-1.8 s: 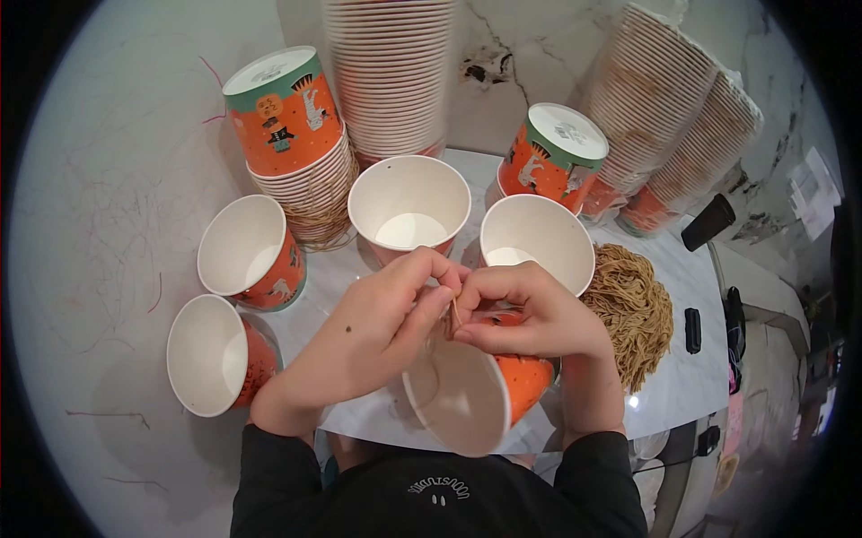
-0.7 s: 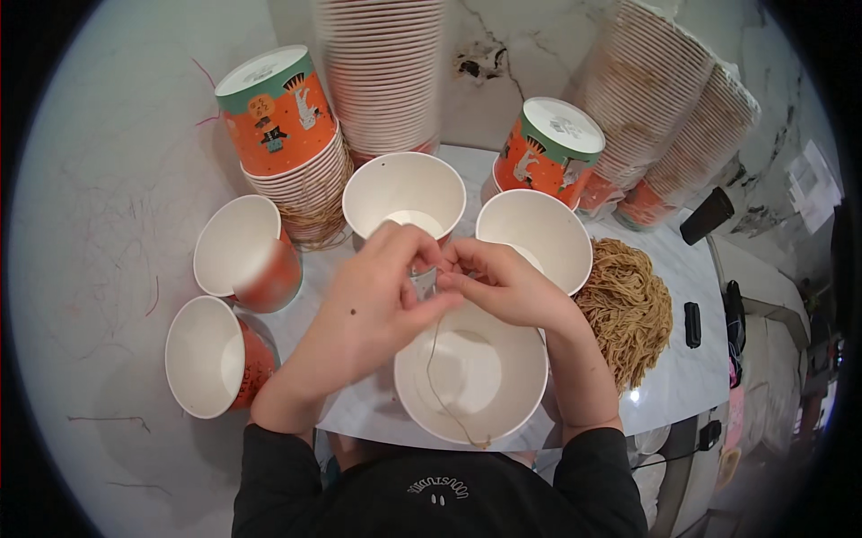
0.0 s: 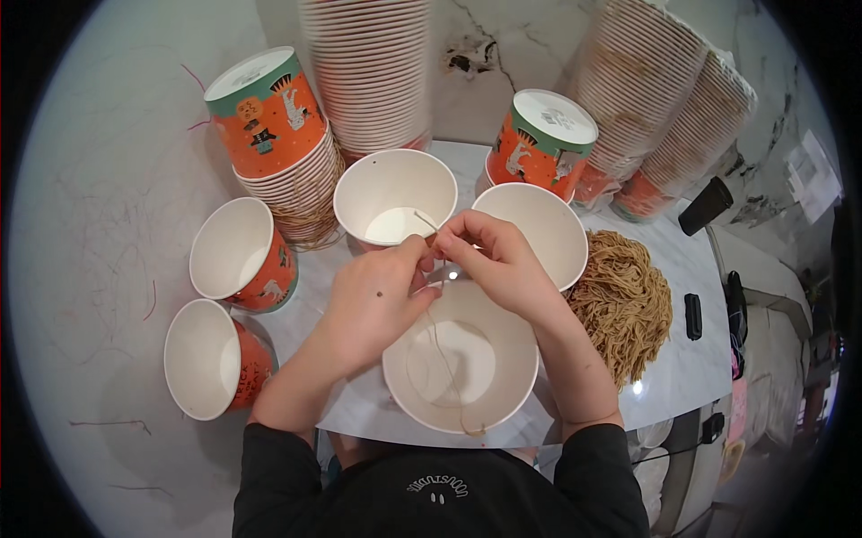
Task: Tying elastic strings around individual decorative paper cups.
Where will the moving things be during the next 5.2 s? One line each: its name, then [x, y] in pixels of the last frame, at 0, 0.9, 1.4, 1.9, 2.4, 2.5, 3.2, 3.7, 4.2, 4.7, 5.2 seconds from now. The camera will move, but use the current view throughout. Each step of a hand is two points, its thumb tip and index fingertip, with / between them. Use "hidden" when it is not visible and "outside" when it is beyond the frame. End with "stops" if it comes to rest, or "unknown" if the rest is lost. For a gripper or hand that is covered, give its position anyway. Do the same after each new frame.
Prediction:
orange and green paper cup: [461, 355] [436, 343] [437, 333] [433, 338] stops
tan elastic string: [436, 336] [415, 324] [376, 325] [381, 325] [382, 323] [379, 322] [385, 320] [389, 318] [389, 314] [395, 310] [390, 317]
left hand: [431, 294]/[421, 266] [412, 253]/[410, 241] [389, 257]/[385, 242] [420, 256]/[410, 249] [412, 257]/[422, 250] [413, 252]/[420, 247] [421, 247]/[419, 242] [426, 254]/[429, 246] [430, 225]/[429, 218] [432, 223]/[433, 214] [424, 228]/[418, 221]
right hand: [440, 242]/[436, 248] [439, 233]/[436, 229] [448, 236]/[440, 226] [434, 251]/[431, 241] [429, 273]/[436, 253] [426, 278]/[436, 255] [435, 258]/[439, 247] [440, 260]/[443, 250] [450, 229]/[448, 220] [448, 230]/[452, 221] [447, 237]/[445, 230]

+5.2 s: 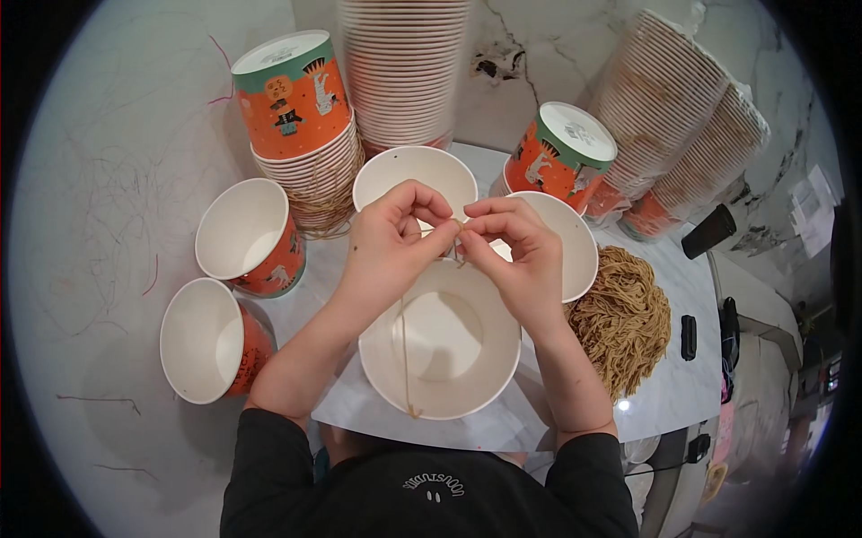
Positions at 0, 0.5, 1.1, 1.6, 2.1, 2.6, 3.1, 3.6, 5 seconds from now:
orange and green paper cup: [439, 339] [440, 339] [435, 331] [438, 332] [432, 336] [432, 336] [433, 341] [434, 344] [411, 338]
tan elastic string: [403, 312] [405, 312] [395, 306] [390, 309] [387, 310] [396, 312] [403, 338] [407, 334] [366, 333]
left hand: [443, 227]/[438, 219] [450, 241]/[446, 238] [432, 228]/[429, 229] [448, 246]/[447, 234] [428, 246]/[426, 246] [431, 245]/[427, 246] [435, 249]/[429, 248] [441, 245]/[437, 227] [339, 278]/[292, 271]
right hand: [467, 238]/[465, 231] [469, 235]/[463, 236] [466, 243]/[470, 234] [464, 244]/[467, 238] [472, 248]/[478, 241] [450, 255]/[453, 243] [454, 262]/[460, 255] [455, 260]/[463, 250] [447, 280]/[447, 271]

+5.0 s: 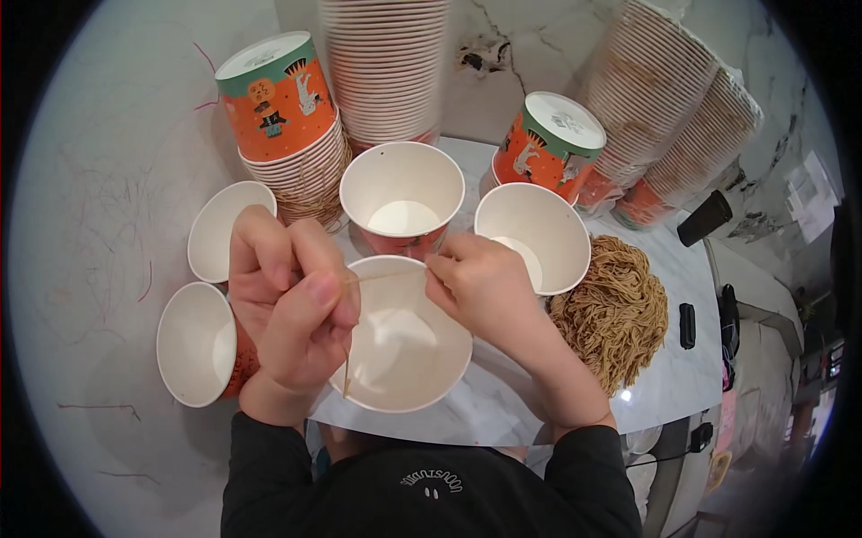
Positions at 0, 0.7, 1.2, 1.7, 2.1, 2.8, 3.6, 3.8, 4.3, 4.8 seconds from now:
orange and green paper cup: [397, 334] [343, 275] [354, 312] [343, 291] stops
tan elastic string: [350, 330] [406, 352] [383, 395] [400, 372] stops
orange and green paper cup: [533, 237] [533, 237] [533, 237] [533, 237] [533, 237] [533, 237] [541, 245] [522, 245] [525, 321] [530, 298]
tan elastic string: hidden hidden hidden hidden hidden hidden hidden [538, 262] [559, 348] [558, 287]
left hand: [321, 275]/[276, 270] [343, 443]/[313, 408] [374, 362]/[401, 305] [398, 359]/[409, 302] [413, 398]/[434, 338] [514, 411]/[531, 372] [516, 302]/[522, 279] [470, 272]/[476, 263] [513, 254]/[512, 238] [530, 248]/[539, 227]
right hand: [438, 275]/[438, 266] [413, 284]/[433, 280] [411, 341]/[412, 327] [616, 287]/[620, 279] [616, 294]/[617, 282] [618, 303]/[619, 297] [749, 233]/[758, 211] [559, 268]/[566, 256] [576, 279]/[574, 261] [561, 257]/[568, 245]

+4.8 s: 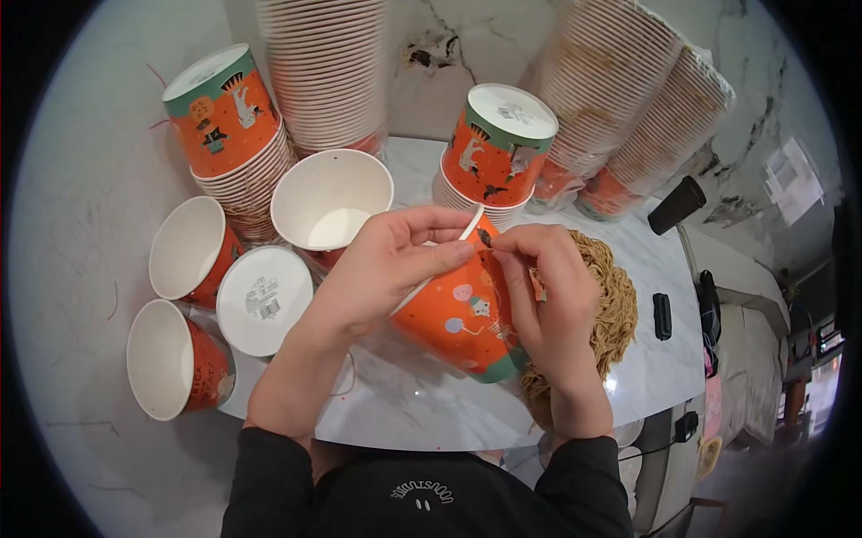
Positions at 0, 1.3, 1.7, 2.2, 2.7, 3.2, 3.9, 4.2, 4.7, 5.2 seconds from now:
orange and green paper cup: [462, 303] [455, 294] [448, 293] [461, 314] [430, 345] [470, 365] [478, 365] [479, 354] [476, 351] [467, 348]
tan elastic string: [496, 289] [488, 244] [479, 261] [488, 266] [467, 287] [495, 268] [477, 259] [475, 258] [461, 254] [462, 245]
left hand: [463, 249]/[477, 225] [468, 243]/[490, 238] [446, 237]/[457, 240] [468, 262]/[474, 251] [456, 298]/[460, 266] [489, 281]/[492, 280] [473, 272]/[477, 276] [465, 260]/[471, 268] [452, 238]/[458, 266] [457, 259]/[458, 247]
right hand: [499, 256]/[504, 244] [500, 251]/[503, 238] [503, 262]/[506, 242] [490, 280]/[491, 267] [470, 278]/[468, 266] [501, 257]/[499, 243] [490, 264]/[479, 240] [490, 264]/[473, 233] [476, 253]/[466, 231] [474, 236]/[475, 229]

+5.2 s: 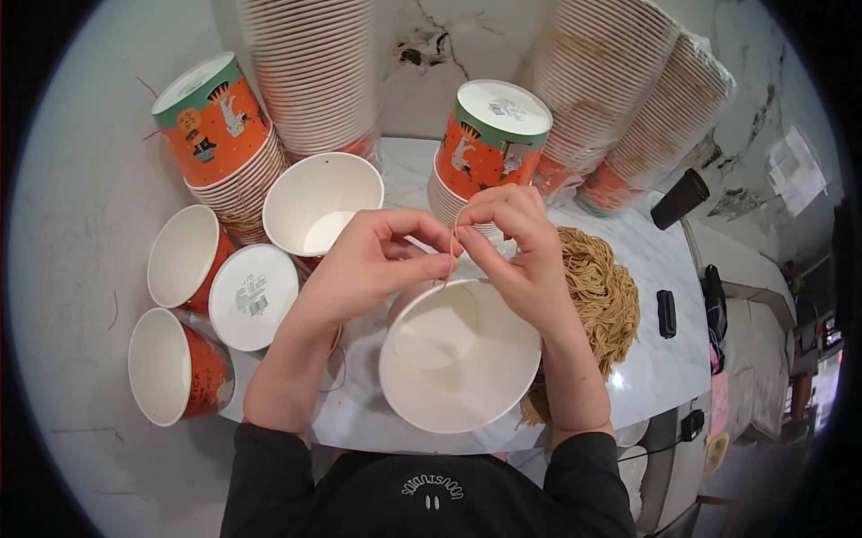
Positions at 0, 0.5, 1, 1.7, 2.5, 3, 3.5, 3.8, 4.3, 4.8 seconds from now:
orange and green paper cup: [459, 352] [436, 340] [438, 339] [439, 338] [440, 347] [439, 348] [441, 347] [440, 347] stops
tan elastic string: [451, 247] [443, 242] [450, 256] [446, 249] [433, 252] stops
left hand: [446, 262]/[447, 249] [447, 248]/[451, 217] [455, 250]/[460, 224] [435, 249]/[435, 243] [422, 243]/[426, 236] [415, 241]/[421, 236] [441, 245]/[442, 230] [431, 241]/[428, 234] [433, 227]/[435, 240] [435, 241]/[436, 241]
right hand: [463, 238]/[464, 231] [459, 247]/[462, 238] [467, 248]/[471, 241] [452, 243]/[456, 240] [453, 245]/[463, 236] [446, 233]/[447, 232] [450, 229]/[447, 230] [444, 234]/[444, 234] [446, 245]/[450, 240] [452, 249]/[450, 235]

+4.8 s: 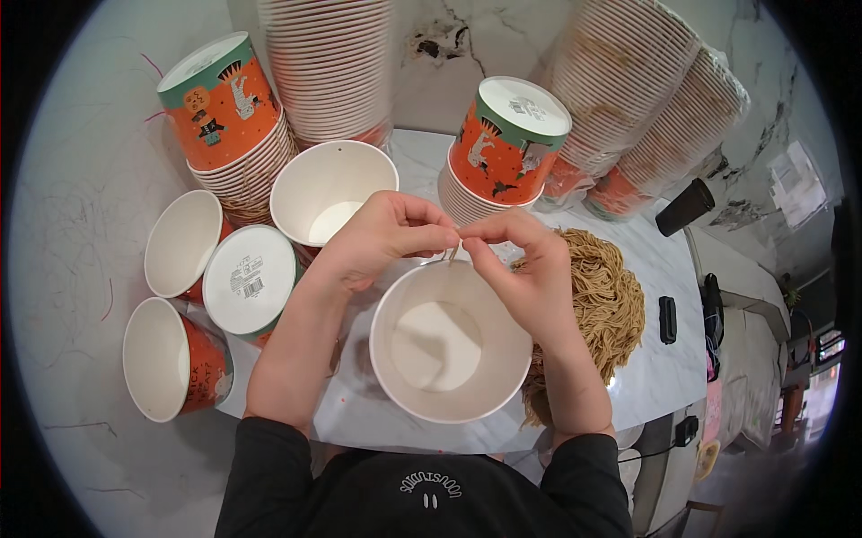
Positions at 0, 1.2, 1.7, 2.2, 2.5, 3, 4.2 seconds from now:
left hand: [454, 238]/[455, 238] [456, 231]/[455, 240] [444, 227]/[443, 233] [438, 239]/[438, 239] [439, 244]/[440, 240] [449, 246]/[449, 231] [455, 239]/[443, 219]
right hand: [472, 247]/[471, 233] [469, 246]/[476, 239] [467, 253]/[469, 252] [486, 267]/[490, 263] [489, 277]/[489, 269] [463, 258]/[466, 247] [429, 287]/[429, 276]

